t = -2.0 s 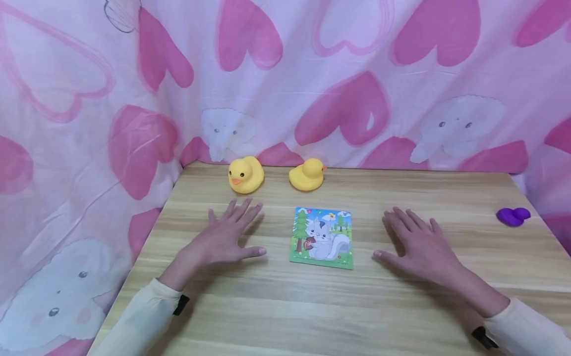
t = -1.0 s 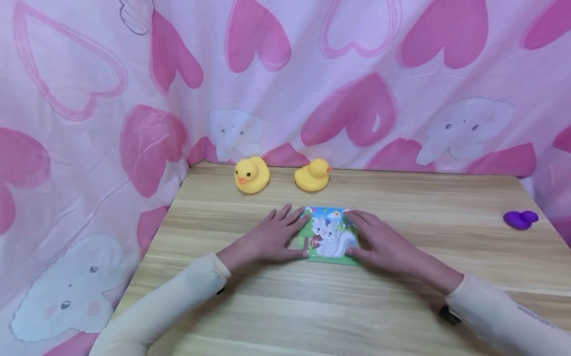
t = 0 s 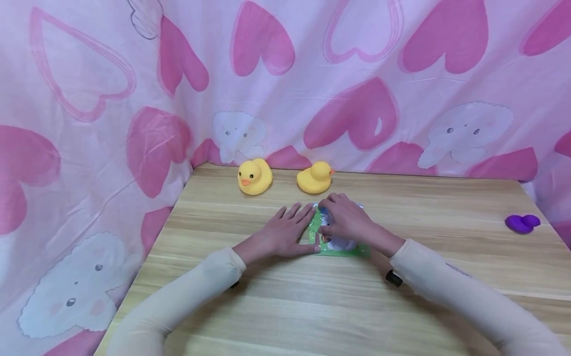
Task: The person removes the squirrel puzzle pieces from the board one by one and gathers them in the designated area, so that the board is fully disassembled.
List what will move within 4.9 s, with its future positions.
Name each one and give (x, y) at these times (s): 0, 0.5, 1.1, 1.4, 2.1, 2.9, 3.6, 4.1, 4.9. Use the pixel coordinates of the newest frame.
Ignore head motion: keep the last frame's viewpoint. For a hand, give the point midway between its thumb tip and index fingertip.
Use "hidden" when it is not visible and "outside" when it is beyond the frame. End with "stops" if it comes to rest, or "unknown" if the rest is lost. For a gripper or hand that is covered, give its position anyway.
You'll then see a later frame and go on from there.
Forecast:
puzzle piece with treetop: (319, 214) (320, 213) (322, 211) (322, 212) (324, 212) (324, 211) (361, 208) (384, 214) hidden
right hand: (320, 221) (320, 221) (320, 221) (322, 221) (321, 218) (323, 213) (366, 207) (389, 214) (352, 216)

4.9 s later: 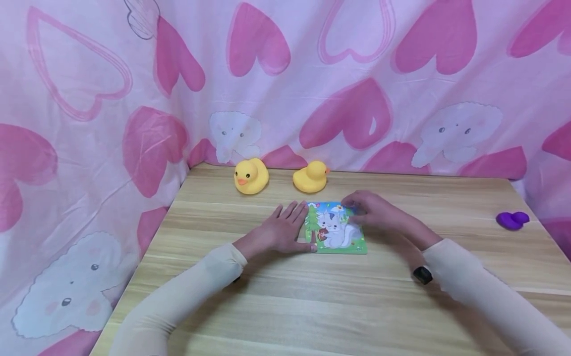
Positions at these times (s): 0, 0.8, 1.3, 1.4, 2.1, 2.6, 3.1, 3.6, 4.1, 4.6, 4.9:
puzzle piece with blue sky: (334, 212) (334, 212) (332, 211) (332, 211) (334, 211) (333, 211) (333, 210) (358, 204) (395, 209) (400, 213) (399, 214)
right hand: (347, 214) (332, 217) (332, 216) (332, 215) (333, 214) (333, 213) (333, 213) (360, 207) (401, 212) (404, 216) (390, 212)

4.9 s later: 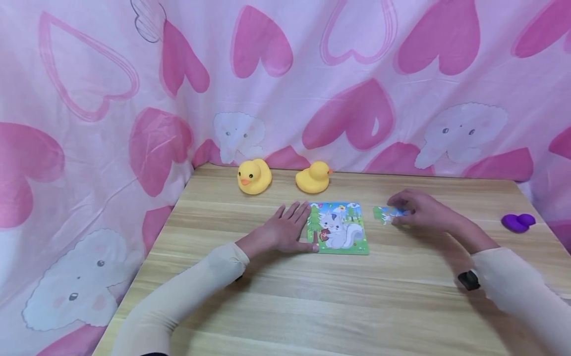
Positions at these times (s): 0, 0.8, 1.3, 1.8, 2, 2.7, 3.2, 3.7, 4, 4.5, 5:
puzzle piece with sun and trees: (352, 212) (352, 212) (351, 212) (350, 213) (350, 212) (368, 202) (416, 205) (427, 217) stops
right hand: (393, 213) (352, 218) (352, 218) (353, 215) (355, 214) (373, 202) (421, 204) (433, 218) (431, 210) (377, 209) (328, 224)

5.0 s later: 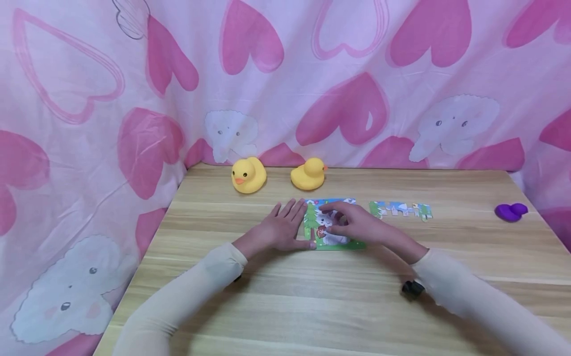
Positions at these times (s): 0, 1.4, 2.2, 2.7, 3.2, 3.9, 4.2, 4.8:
puzzle piece with tree and squirrel cheek: (319, 222) (318, 222) (318, 220) (318, 220) (348, 227) (385, 229) (386, 229) hidden
right hand: (324, 221) (316, 227) (317, 224) (315, 224) (346, 231) (386, 233) (386, 233) (354, 225)

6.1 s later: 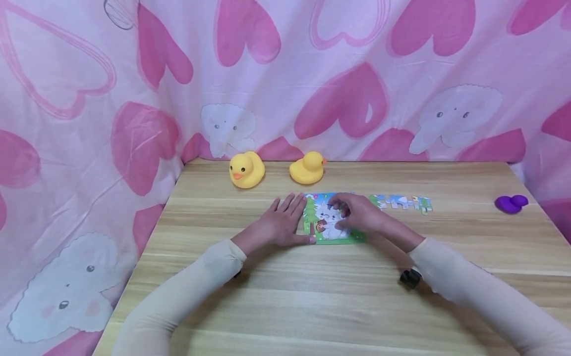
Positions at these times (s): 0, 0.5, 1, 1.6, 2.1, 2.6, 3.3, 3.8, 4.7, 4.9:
puzzle piece with squirrel face: (334, 218) (333, 217) (333, 217) (353, 214) (400, 222) (406, 223) hidden hidden hidden hidden
right hand: (333, 217) (334, 215) (334, 216) (360, 211) (408, 220) (412, 223) (385, 224) (357, 223) (346, 222) (346, 221)

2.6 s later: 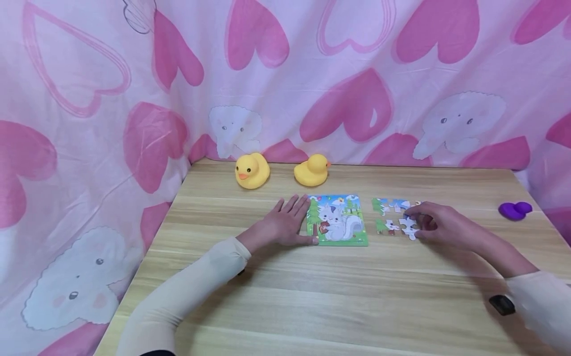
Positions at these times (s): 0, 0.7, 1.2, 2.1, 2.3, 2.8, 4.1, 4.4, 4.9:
puzzle piece with squirrel tail: (354, 221) (354, 221) (354, 221) (353, 221) (353, 221) (352, 222) (433, 229) stops
right hand: (415, 226) (388, 227) (360, 225) (348, 224) (348, 223) (351, 222) (437, 231) (431, 229) (385, 220)

